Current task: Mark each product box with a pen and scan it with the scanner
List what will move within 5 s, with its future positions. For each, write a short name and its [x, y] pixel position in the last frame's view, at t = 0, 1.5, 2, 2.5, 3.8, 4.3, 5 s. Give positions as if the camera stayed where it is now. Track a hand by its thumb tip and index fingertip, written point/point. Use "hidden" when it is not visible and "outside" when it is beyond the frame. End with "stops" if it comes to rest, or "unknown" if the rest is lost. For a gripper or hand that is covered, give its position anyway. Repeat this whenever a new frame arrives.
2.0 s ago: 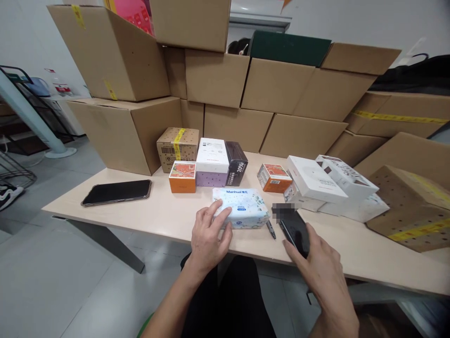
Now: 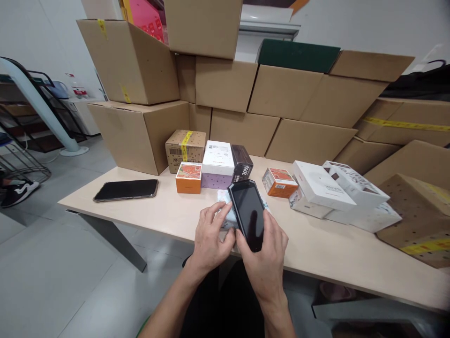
black handheld scanner: [248, 214] hidden [305, 240] stops
blue and white tissue pack: [226, 203] [226, 203] [245, 214] [284, 162] [286, 165] stops
dark brown chocolate box: [242, 162] [242, 162] [242, 162] [242, 162] [274, 207] [239, 212] [242, 211]
left hand: [228, 227]/[231, 203] [225, 222]/[231, 209] [218, 221]/[224, 210] [220, 220]/[215, 202] [218, 217]/[215, 201] [206, 209]/[208, 204] [216, 224]/[212, 204]

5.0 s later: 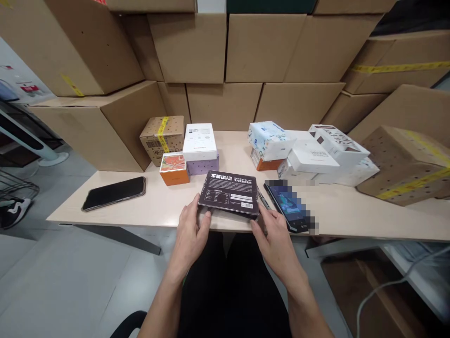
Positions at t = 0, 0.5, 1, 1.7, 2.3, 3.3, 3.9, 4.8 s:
dark brown chocolate box: [229, 194] [225, 195] [222, 185] [222, 193] [218, 187] stops
black pen: [264, 199] [264, 199] hidden hidden [308, 182] [269, 188] [265, 188] [257, 182]
left hand: [207, 211]/[200, 192] [197, 209]/[187, 184] [207, 201]/[193, 177] [201, 197]/[194, 180] [196, 198]/[192, 184] [236, 210]/[236, 199] stops
right hand: [253, 220]/[254, 199] [255, 210]/[259, 189] [244, 203]/[249, 186] [260, 200]/[258, 194] [286, 184]/[284, 182] [247, 186]/[243, 190] [243, 186]/[241, 190] [252, 189]/[256, 182]

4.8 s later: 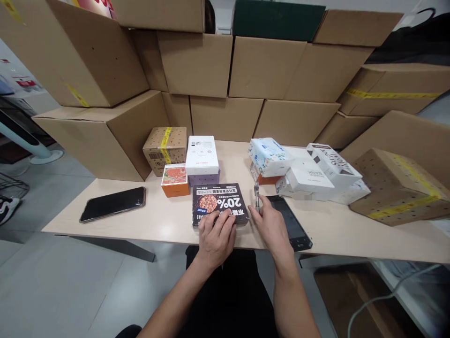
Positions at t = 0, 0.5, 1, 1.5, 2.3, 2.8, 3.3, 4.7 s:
black handheld scanner: [290, 223] [282, 217] [279, 222] [241, 218] [248, 230] [246, 232] [244, 228] [300, 225]
dark brown chocolate box: [219, 205] [219, 205] [219, 205] [219, 205] [219, 205] [219, 205] [219, 205] [221, 217]
left hand: [233, 225]/[236, 216] [231, 225]/[235, 216] [232, 226]/[235, 215] [226, 228]/[224, 210] [228, 235]/[227, 217] [226, 236]/[225, 219] [225, 235]/[224, 218] [198, 231]/[198, 214]
right hand: [252, 205]/[256, 198] [267, 224]/[285, 209] [271, 231]/[293, 215] [234, 231]/[256, 212] [238, 242]/[264, 225] [237, 243]/[264, 226] [236, 242]/[264, 225] [254, 237]/[250, 215]

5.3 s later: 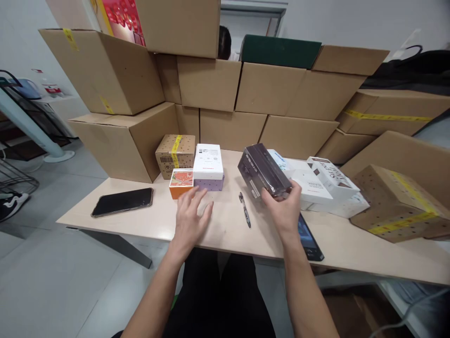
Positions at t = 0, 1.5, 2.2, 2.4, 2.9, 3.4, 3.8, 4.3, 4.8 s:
dark brown chocolate box: [264, 173] [251, 175] stops
white power bank box: [208, 161] [212, 210] [210, 215] [211, 215] [209, 211] [210, 212] [211, 210] [212, 213] [212, 220]
left hand: [210, 203]/[207, 189] [187, 211]/[180, 199] [185, 219]/[174, 202] [185, 220]/[176, 204] [176, 221]/[176, 213] [182, 221]/[173, 209] [186, 221]/[175, 201] [188, 222]/[181, 212] [177, 237]/[183, 227]
right hand: [262, 190]/[284, 180] [239, 221]/[242, 210] [238, 226]/[243, 210] [240, 228]/[243, 209] [240, 227]/[243, 212] [240, 227]/[245, 211] [243, 229]/[249, 215] [251, 227]/[250, 216] [244, 213]/[247, 213]

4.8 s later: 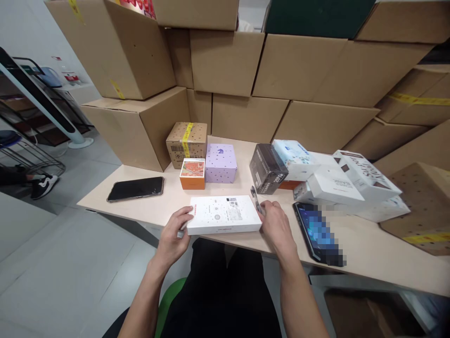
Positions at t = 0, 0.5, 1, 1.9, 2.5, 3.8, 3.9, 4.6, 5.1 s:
black handheld scanner: [319, 234] [319, 234] [319, 234] [319, 234] [319, 234] [263, 227] [256, 229] [251, 236] [252, 235]
black pen: [256, 200] [279, 195] [273, 200] [268, 200] [280, 205] [279, 221] stops
left hand: [187, 227]/[193, 218] [180, 226]/[192, 222] [242, 229]/[247, 221] [245, 229]/[246, 215] [245, 227]/[246, 215] [245, 232]/[242, 212] [241, 234]/[234, 211] [235, 241]/[231, 220] [236, 238]/[231, 218]
right hand: [257, 208]/[259, 208] [271, 202]/[274, 198] [258, 196]/[256, 195] [252, 198]/[247, 200] [271, 206]/[269, 205] [253, 244]/[284, 225] [245, 245]/[276, 226] [239, 247]/[267, 236] [240, 246]/[268, 234]

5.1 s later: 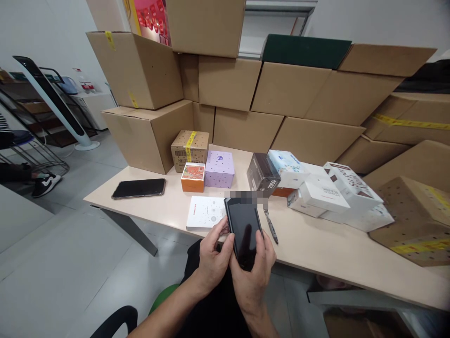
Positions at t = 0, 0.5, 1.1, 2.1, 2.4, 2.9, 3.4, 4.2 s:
black handheld scanner: [244, 231] [243, 231] [303, 237] [314, 240] stops
white power bank box: [207, 212] [207, 212] [207, 212] [227, 205] [235, 201] [248, 178] [247, 171] [247, 171]
purple patterned box: [219, 168] [219, 168] [219, 168] [219, 168] [219, 168] [219, 168] [222, 167] [216, 210]
left hand: [230, 236]/[226, 217] [230, 236]/[226, 217] [219, 227]/[222, 212] [215, 225]/[212, 196] [232, 215]/[227, 196] [234, 193]/[225, 176] [236, 178]/[228, 166] [192, 223]/[187, 202]
right hand: [233, 244]/[258, 232] [234, 244]/[260, 231] [290, 245]/[320, 236] [272, 247]/[275, 240] [223, 238]/[239, 216] [250, 194]/[258, 192] [241, 198]/[241, 201] [245, 207]/[237, 208]

